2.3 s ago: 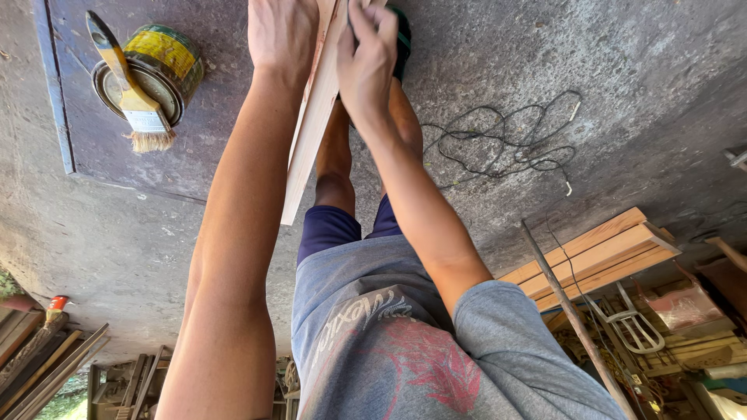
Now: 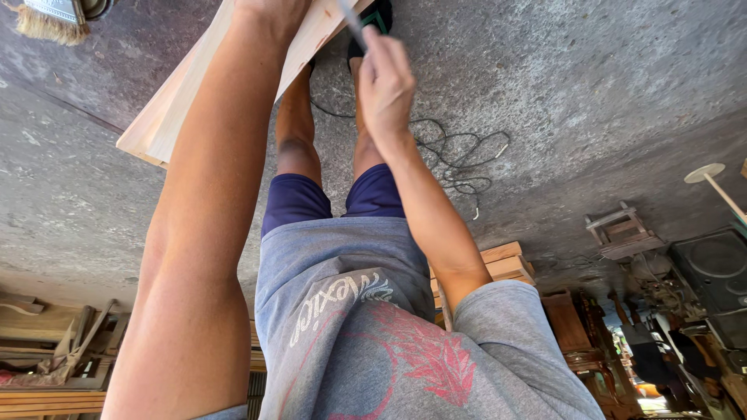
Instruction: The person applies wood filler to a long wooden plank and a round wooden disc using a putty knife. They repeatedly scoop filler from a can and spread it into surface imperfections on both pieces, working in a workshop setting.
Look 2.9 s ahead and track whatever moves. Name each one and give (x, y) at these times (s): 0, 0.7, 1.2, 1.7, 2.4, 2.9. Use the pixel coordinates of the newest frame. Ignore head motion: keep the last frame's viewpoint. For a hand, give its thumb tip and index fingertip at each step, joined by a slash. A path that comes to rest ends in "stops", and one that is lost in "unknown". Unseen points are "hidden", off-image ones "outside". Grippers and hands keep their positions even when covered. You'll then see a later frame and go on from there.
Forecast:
putty knife: (354, 23) hidden hidden (251, 138) (209, 188) (241, 171)
long pale wooden plank with filler patches: hidden hidden outside outside outside (167, 87)
right hand: (369, 49)/(368, 25) outside (313, 106)/(314, 92) (265, 156)/(266, 148) (222, 203)/(223, 195) (252, 188)/(253, 181)

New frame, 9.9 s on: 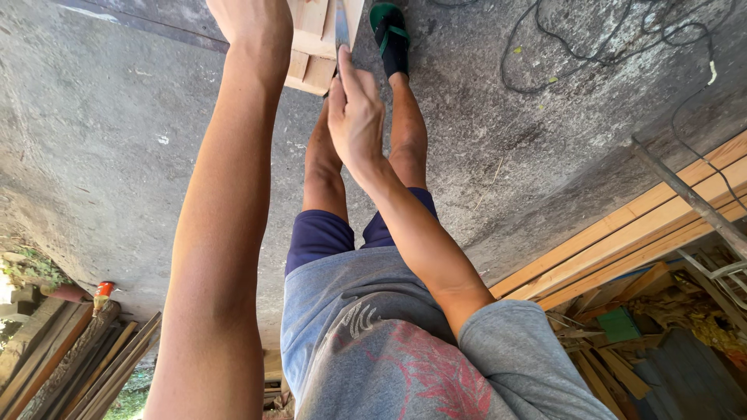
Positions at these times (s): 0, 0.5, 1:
putty knife: (342, 35) (353, 16) hidden
right hand: (334, 77)/(343, 40) (351, 62)/(358, 22) (368, 21)/(373, 7)

